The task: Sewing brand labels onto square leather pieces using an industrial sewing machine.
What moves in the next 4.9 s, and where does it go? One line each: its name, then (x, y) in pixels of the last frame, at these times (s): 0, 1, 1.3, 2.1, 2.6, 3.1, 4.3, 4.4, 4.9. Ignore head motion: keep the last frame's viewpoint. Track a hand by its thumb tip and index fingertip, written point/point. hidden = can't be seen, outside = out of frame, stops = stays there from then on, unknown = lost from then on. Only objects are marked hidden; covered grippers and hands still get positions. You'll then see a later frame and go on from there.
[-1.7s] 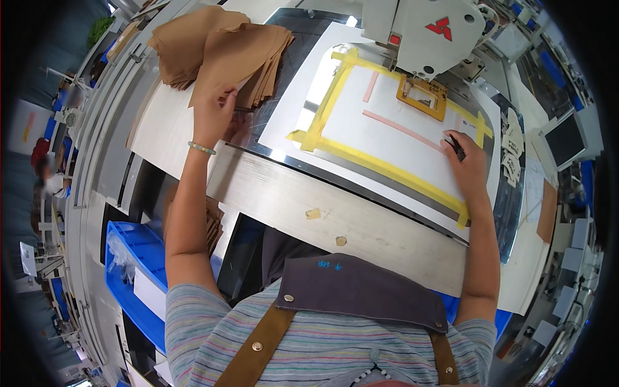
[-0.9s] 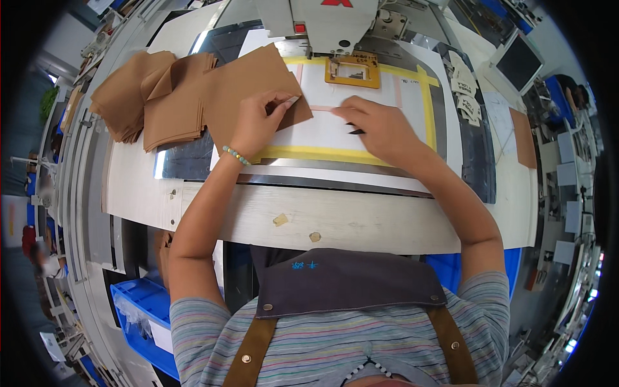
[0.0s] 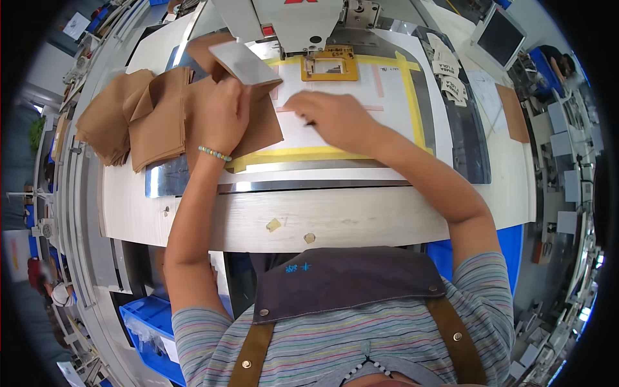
brown leather square: (232, 64) (240, 75) (246, 83) (325, 76) (325, 79) (325, 79) (318, 81) stops
black thread snips: (309, 122) (305, 116) (293, 125) (372, 117) (389, 123) (389, 129) (383, 131) (388, 129) (453, 92)
left hand: (244, 90)/(242, 88) (273, 119)/(271, 112) (240, 131)/(243, 115) (278, 105)/(288, 98) (277, 122)/(285, 100) (284, 126)/(286, 99) (275, 126)/(279, 103) stops
right hand: (307, 122)/(286, 114) (304, 112)/(296, 102) (299, 116)/(292, 112) (383, 108)/(378, 106) (392, 119)/(378, 99) (384, 125)/(373, 103) (381, 127)/(370, 102) (385, 119)/(376, 98) (453, 94)/(452, 85)

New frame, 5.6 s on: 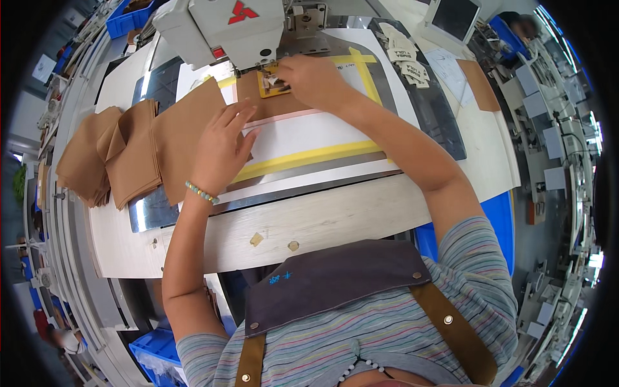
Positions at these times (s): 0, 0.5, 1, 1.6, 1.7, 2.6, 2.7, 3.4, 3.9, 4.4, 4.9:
black thread snips: hidden hidden (305, 95) (305, 96) (305, 98) (308, 100) (306, 101) (302, 95) (322, 89) hidden hidden
left hand: (253, 131)/(252, 110) (273, 114)/(269, 91) (272, 108)/(273, 85) (269, 105)/(269, 87) (268, 105)/(268, 88) (269, 105)/(268, 86) (264, 104)/(260, 86) (240, 113)/(238, 97) (250, 110)/(248, 91) (269, 107)/(266, 82) (265, 108)/(265, 85)
right hand: (290, 82)/(280, 75) (287, 94)/(283, 90) (312, 91)/(299, 85) (311, 91)/(295, 81) (310, 93)/(293, 82) (312, 96)/(289, 84) (310, 95)/(287, 84) (306, 87)/(284, 78) (326, 85)/(306, 73) (347, 65)/(337, 52) (342, 65)/(332, 56)

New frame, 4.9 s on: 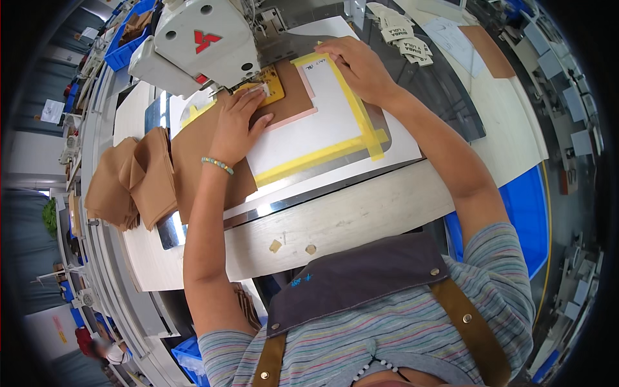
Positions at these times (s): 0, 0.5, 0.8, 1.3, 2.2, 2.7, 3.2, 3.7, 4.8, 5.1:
brown leather square: (268, 101) (268, 101) (268, 101) (268, 101) (288, 99) (282, 103) (215, 165) (184, 208) (203, 309) (203, 309)
brown leather square: (206, 163) (206, 163) (206, 163) (206, 163) (206, 163) (206, 163) (206, 163) (206, 163) (206, 163) (206, 180)
cream brand label: (259, 91) (259, 91) (259, 91) (259, 91) (259, 91) (272, 89) (206, 164) (168, 209) (212, 323) hidden
black thread snips: hidden hidden hidden hidden (318, 71) (287, 77) (270, 96) (275, 101) (317, 91) (314, 94)
left hand: (268, 116)/(263, 94) (263, 114)/(260, 95) (265, 110)/(262, 93) (246, 111)/(232, 91) (262, 110)/(252, 100) (255, 114)/(244, 107) (194, 182)/(186, 165) (164, 227)/(148, 206) (209, 238)/(199, 224) (223, 203)/(224, 189)
right hand: (333, 57)/(320, 51) (334, 61)/(320, 55) (333, 62)/(320, 55) (334, 63)/(320, 58) (318, 70)/(302, 66) (290, 81)/(279, 75) (267, 103)/(261, 90) (275, 109)/(271, 97) (308, 103)/(304, 87) (305, 106)/(301, 90)

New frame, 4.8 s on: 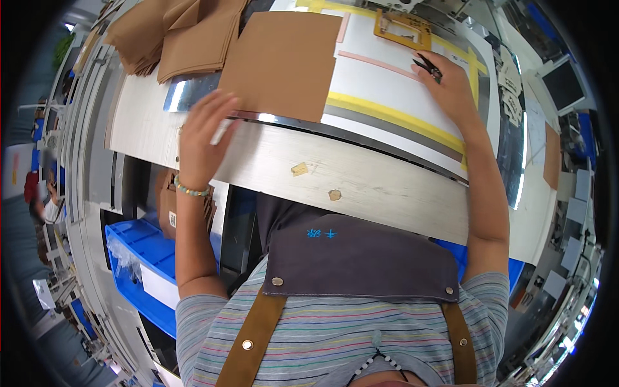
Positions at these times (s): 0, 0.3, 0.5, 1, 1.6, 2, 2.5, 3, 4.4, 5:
brown leather square: (280, 66) (285, 55) (284, 54) (292, 46) (385, 35) (402, 43) (400, 43) (400, 44) (393, 45) (393, 45)
cream brand label: hidden hidden hidden hidden hidden hidden hidden hidden (509, 98) (395, 29)
black thread snips: (428, 67) (425, 67) (404, 83) (332, 101) (423, 81) (446, 102) (441, 111) (442, 112) (508, 102) (402, 46)
left hand: (226, 122)/(228, 100) (269, 93)/(281, 81) (279, 85)/(286, 77) (275, 105)/(277, 89) (330, 57)/(342, 49) (338, 52)/(356, 37) (342, 65)/(356, 42) (334, 68)/(357, 44) (335, 69)/(353, 53) (340, 66)/(354, 47)
right hand: (415, 68)/(418, 54) (412, 69)/(415, 54) (384, 89)/(385, 70) (347, 89)/(342, 87) (436, 80)/(431, 72) (453, 101)/(444, 78) (443, 106)/(435, 80) (447, 105)/(437, 79) (510, 108)/(510, 103) (412, 42)/(408, 32)

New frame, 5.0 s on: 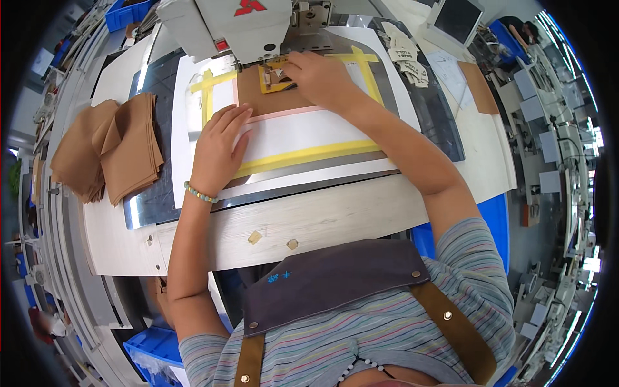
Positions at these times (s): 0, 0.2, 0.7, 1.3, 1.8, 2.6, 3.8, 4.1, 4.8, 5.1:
cream brand label: (278, 74) (273, 77) (281, 74) (290, 74) (288, 74) (294, 70) (303, 65) stops
left hand: (246, 135)/(249, 112) (253, 126)/(258, 100) (277, 105)/(278, 80) (277, 104)/(273, 82) (261, 107)/(258, 87) (249, 118)/(248, 97) (266, 101)/(265, 77) (261, 105)/(262, 83) (263, 103)/(262, 85) (261, 94)/(260, 78)
right hand: (297, 76)/(290, 70) (292, 88)/(285, 83) (305, 90)/(290, 81) (300, 93)/(283, 83) (299, 94)/(276, 82) (297, 91)/(275, 82) (360, 54)/(353, 46) (346, 61)/(336, 53) (341, 64)/(330, 57) (340, 65)/(329, 58)

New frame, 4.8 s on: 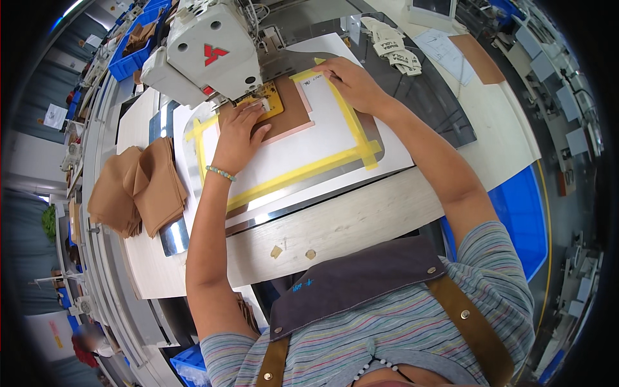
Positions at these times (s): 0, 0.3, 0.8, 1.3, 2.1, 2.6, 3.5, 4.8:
brown leather square: (264, 116) (264, 116) (264, 105) (273, 105) (277, 112) (256, 126) (209, 184) (222, 320)
cream brand label: (259, 104) (259, 104) (259, 104) (259, 104) (272, 101) (261, 112) (195, 188) (221, 326)
black thread snips: hidden hidden hidden (328, 80) (287, 86) (275, 105) (256, 115) (298, 112)
left hand: (266, 127)/(262, 111) (263, 120)/(259, 104) (227, 119)/(219, 109) (240, 123)/(240, 116) (249, 124)/(233, 111) (244, 133)/(244, 124) (188, 192)/(182, 185) (223, 334)/(208, 335)
right hand: (327, 74)/(316, 70) (326, 75)/(316, 70) (326, 78)/(314, 73) (321, 82)/(307, 77) (285, 94)/(281, 88) (279, 120)/(275, 102) (258, 122)/(255, 112) (290, 122)/(285, 110)

